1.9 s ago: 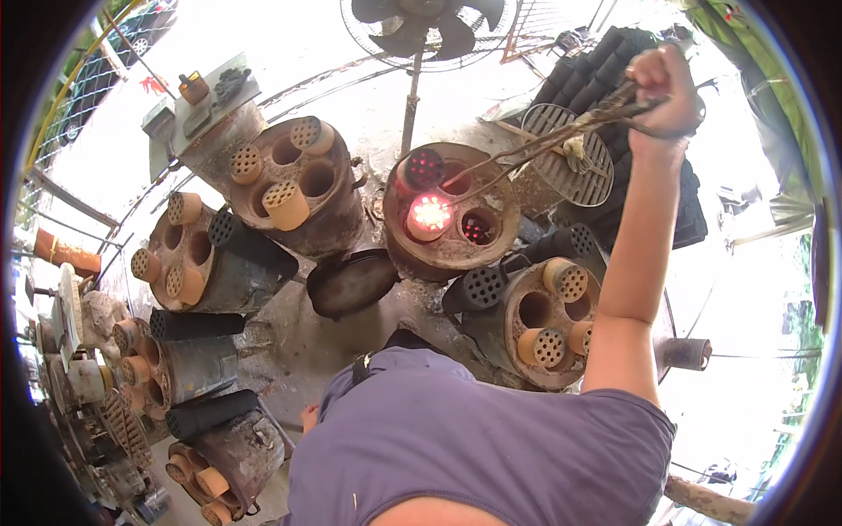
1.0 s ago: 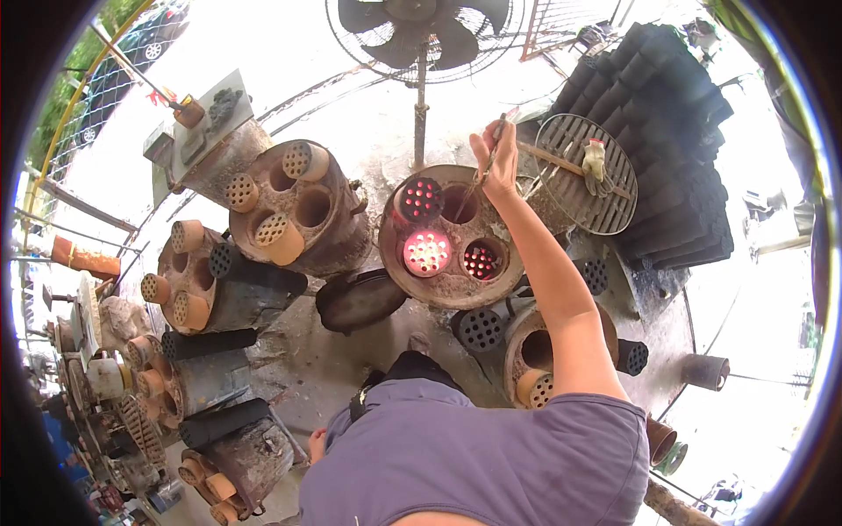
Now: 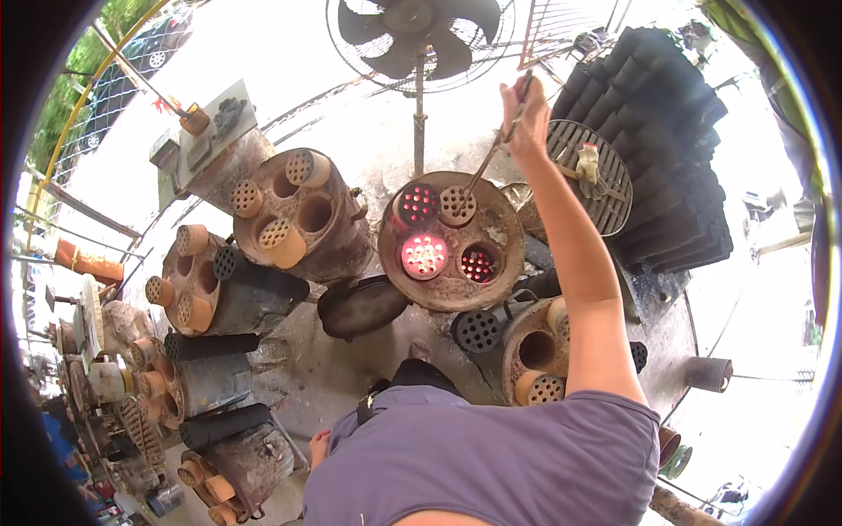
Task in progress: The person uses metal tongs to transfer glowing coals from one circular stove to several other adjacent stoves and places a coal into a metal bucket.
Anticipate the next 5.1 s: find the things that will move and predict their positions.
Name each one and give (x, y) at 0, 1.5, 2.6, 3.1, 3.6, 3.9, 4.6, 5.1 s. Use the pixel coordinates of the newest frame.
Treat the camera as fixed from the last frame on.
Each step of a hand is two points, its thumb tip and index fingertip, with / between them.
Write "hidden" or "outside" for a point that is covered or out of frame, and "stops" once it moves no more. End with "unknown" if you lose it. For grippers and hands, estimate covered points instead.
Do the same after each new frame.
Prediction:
metal tongs: (500, 138) outside outside (725, 484) (739, 465) (716, 472) outside outside
spent tan honeycomb briquette: (457, 205) outside outside (720, 475) hidden hidden hidden hidden
left hand: (329, 432)/(329, 428) (432, 446)/(434, 445) (621, 474)/(620, 472) (614, 475)/(613, 472) (621, 484)/(620, 480) (598, 503)/(596, 499) outside outside
right hand: (506, 89)/(517, 98) outside outside (732, 482)/(730, 484) (744, 460)/(743, 464) (722, 464)/(722, 466) unknown

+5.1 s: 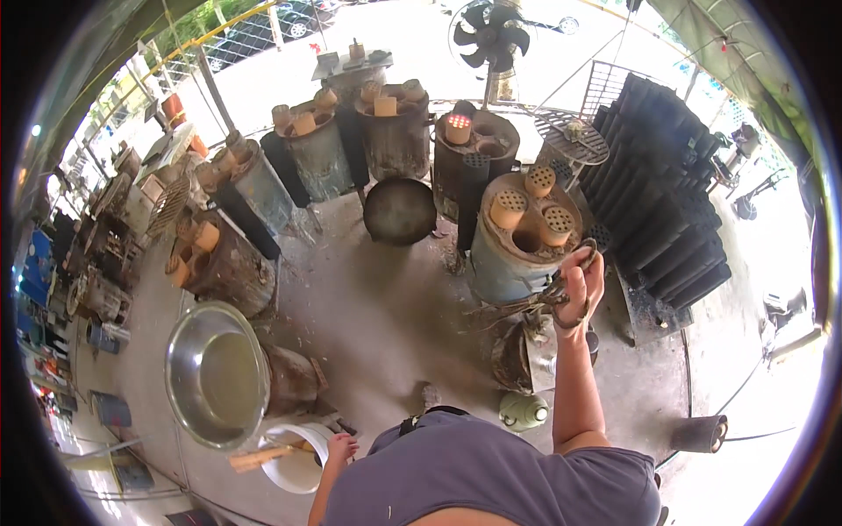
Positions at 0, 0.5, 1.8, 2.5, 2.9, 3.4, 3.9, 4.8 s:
metal tongs: (539, 300) (452, 154) (475, 43) (497, 44) (503, 57) (500, 85) (503, 67) (482, 69)
glowing honeycomb briquette: (458, 128) (458, 128) (457, 113) (486, 97) (485, 105) (488, 133) stops
left hand: (352, 438)/(351, 434) (316, 358)/(317, 354) (338, 214)/(340, 215) (337, 215)/(338, 216) (330, 243)/(331, 243) (321, 258)/(322, 258) (330, 237)/(330, 238) (329, 222)/(331, 223)
right hand: (580, 268)/(578, 257) (482, 115)/(498, 117) (483, 23)/(491, 27) (510, 29)/(512, 29) (516, 41)/(517, 41) (501, 75)/(506, 76) (515, 50)/(520, 54) (493, 51)/(499, 57)

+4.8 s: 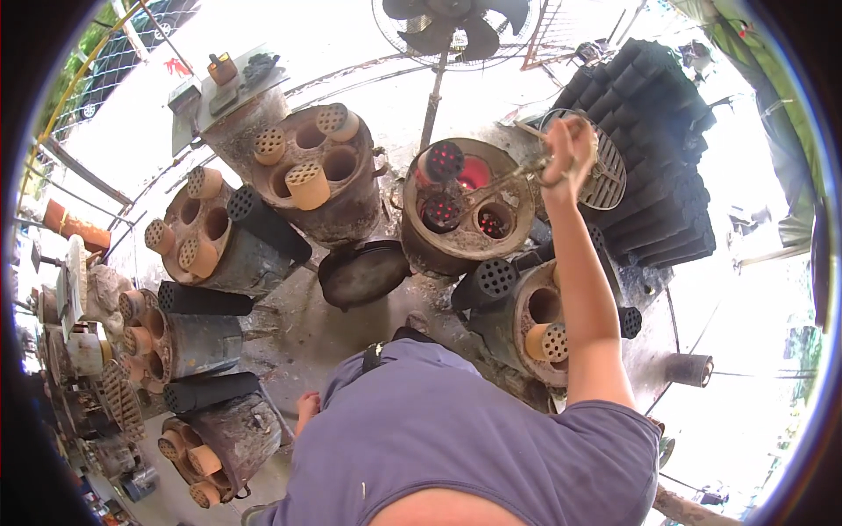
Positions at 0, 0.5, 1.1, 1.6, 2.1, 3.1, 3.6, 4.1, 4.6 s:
metal tongs: (529, 168) (563, 172) (604, 147) (591, 130) (537, 106) (569, 178) (508, 183) (517, 156) (573, 144)
black partly lit honeycomb briquette: (441, 212) (450, 205) (508, 157) (497, 154) (478, 163) (470, 173) stops
glowing honeycomb briquette: hidden (436, 217) (436, 217) (436, 217) (436, 217) (436, 217) (436, 217) (442, 208) (508, 181)
right hand: (557, 124)/(562, 134) (648, 118)/(636, 138) (658, 147)/(657, 151) (613, 116)/(615, 122) (546, 70)/(551, 79) (631, 159)/(622, 147) (532, 151)/(535, 149) (555, 98)/(554, 113) (608, 86)/(611, 96)

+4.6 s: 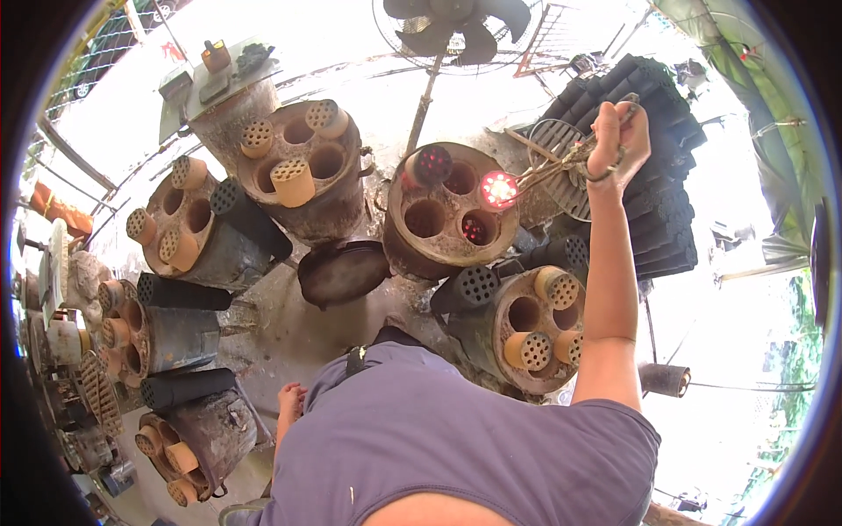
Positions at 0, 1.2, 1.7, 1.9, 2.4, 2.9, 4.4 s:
metal tongs: (568, 160) (483, 197) (481, 167) (527, 183) (584, 522) outside (641, 524)
spent tan honeycomb briquette: hidden hidden (428, 197) (429, 201) (485, 464) outside (640, 508)
left hand: (298, 388)/(298, 382) (305, 397)/(304, 392) (306, 401)/(304, 395) (300, 393)/(299, 387) (283, 363)/(286, 360) (353, 373)/(357, 371) (607, 452)/(607, 450)
right hand: (609, 106)/(612, 116) (477, 167)/(486, 165) (496, 128)/(502, 138) (590, 140)/(590, 151) outside outside outside

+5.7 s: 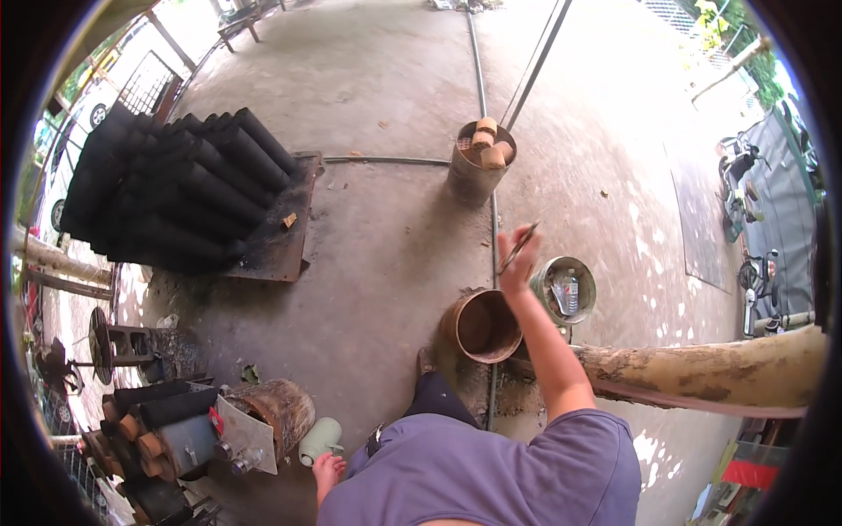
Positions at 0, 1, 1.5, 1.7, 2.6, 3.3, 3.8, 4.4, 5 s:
metal tongs: (514, 252) outside outside outside hidden hidden (70, 440) (81, 464) (92, 453)
glowing honeycomb briquette: (110, 415) (110, 415) (110, 415) (110, 415) (110, 415) (110, 415) (104, 427) (105, 463) (113, 464)
left hand: (331, 458)/(330, 454) outside outside outside outside outside outside outside outside
right hand: (497, 235)/(516, 236) outside unknown

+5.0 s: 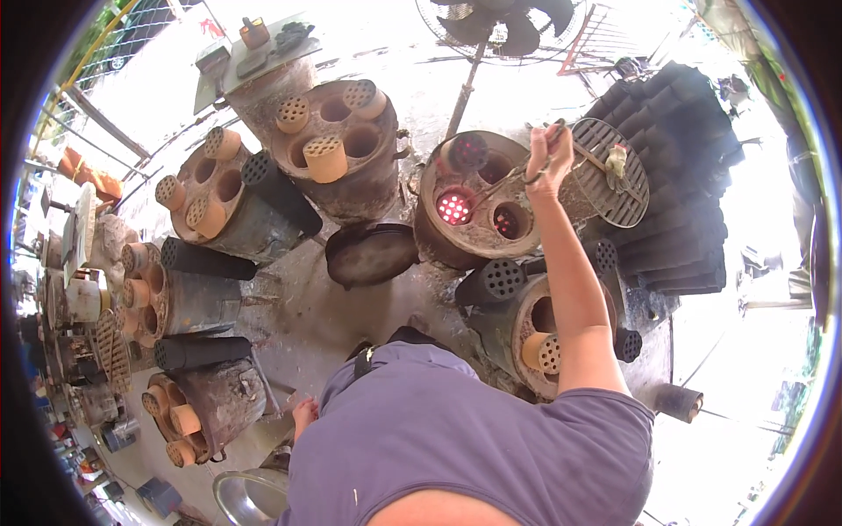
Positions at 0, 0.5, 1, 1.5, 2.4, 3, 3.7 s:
metal tongs: (522, 168) (495, 187) (593, 209) (583, 185) (565, 183) (515, 163) (596, 245)
glowing honeycomb briquette: (454, 208) (452, 214) (449, 227) (449, 227) (449, 227) hidden hidden
black partly lit honeycomb briquette: (464, 153) (464, 153) (464, 153) (464, 153) (462, 201) (452, 210) (438, 232)
right hand: (540, 132)/(546, 139) (503, 150)/(515, 154) (691, 210)/(684, 192) (666, 189)/(663, 184) (632, 146)/(637, 154) (543, 121)/(546, 126) (695, 239)/(693, 232)

